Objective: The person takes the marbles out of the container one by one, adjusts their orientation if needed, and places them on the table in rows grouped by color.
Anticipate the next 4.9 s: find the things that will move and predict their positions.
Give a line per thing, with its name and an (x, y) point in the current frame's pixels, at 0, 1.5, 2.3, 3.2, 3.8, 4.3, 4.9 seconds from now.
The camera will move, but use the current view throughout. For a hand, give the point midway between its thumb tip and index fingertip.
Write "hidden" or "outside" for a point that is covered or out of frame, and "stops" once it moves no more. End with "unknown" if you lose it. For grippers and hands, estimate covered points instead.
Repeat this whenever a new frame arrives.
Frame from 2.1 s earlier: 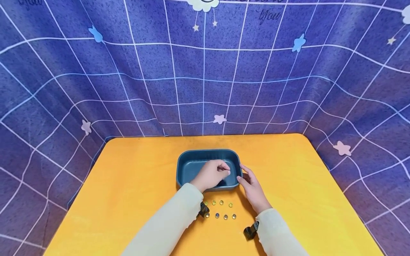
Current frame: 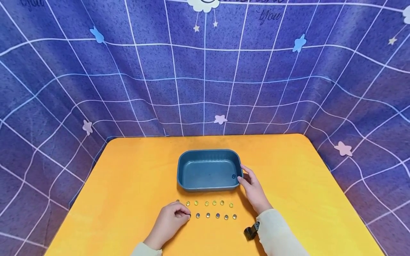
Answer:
left hand: (186, 215) (202, 195) (225, 178) (225, 176) (227, 182) (228, 188) (227, 184)

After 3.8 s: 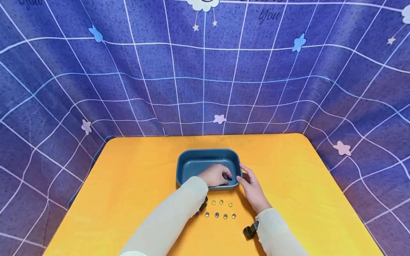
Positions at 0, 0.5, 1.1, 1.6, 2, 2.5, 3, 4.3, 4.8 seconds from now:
dark blue glass marble: hidden hidden hidden (228, 175) (223, 175) (205, 177) (188, 196) (170, 213) (173, 214)
left hand: (227, 181) (227, 187) (227, 183) (224, 177) (220, 176) (203, 178) (186, 197) (167, 212) (170, 214)

